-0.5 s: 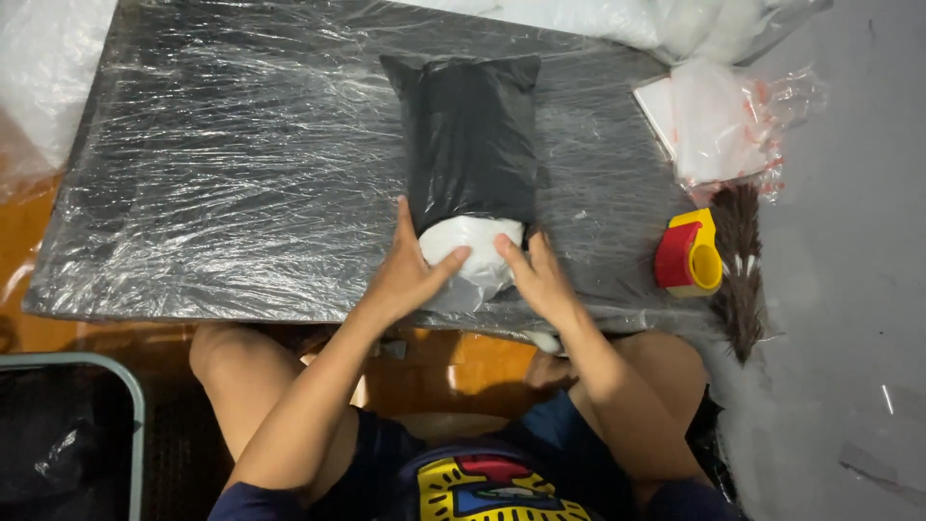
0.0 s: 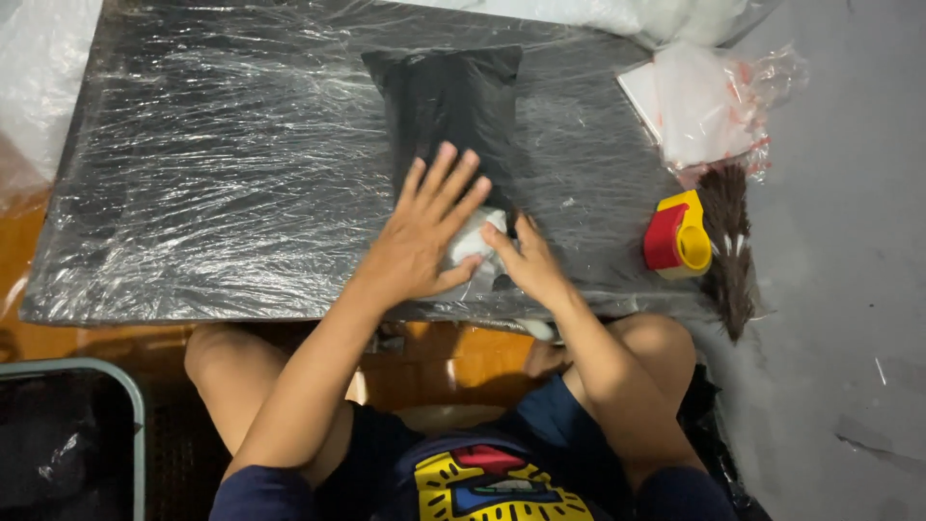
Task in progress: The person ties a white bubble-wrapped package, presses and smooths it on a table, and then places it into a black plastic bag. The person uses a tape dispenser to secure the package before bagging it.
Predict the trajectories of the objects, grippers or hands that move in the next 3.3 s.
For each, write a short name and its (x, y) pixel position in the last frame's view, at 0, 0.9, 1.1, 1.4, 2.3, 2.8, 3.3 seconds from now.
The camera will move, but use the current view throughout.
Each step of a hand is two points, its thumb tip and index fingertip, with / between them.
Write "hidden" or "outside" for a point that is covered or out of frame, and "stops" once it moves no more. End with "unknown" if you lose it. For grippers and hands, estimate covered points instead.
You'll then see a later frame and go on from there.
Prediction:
black plastic bag with white package inside: (456, 162) (474, 155) (476, 155) (478, 153) (539, 191) (546, 183) (538, 185)
flat empty black plastic bag: (712, 434) (712, 434) (712, 434) (712, 434) (712, 434) (712, 434) (737, 451)
left hand: (481, 260)/(489, 185) (525, 284)/(529, 218) (517, 289)/(525, 211) (513, 219)/(515, 204) (562, 252)/(530, 204) (563, 246)/(531, 204) (565, 241)/(530, 204)
right hand: (482, 218)/(509, 210) (524, 215)/(526, 195) (529, 214)/(526, 196) (526, 216)/(513, 201) (656, 335)/(661, 330) (659, 290)/(658, 287) (709, 355)/(711, 349)

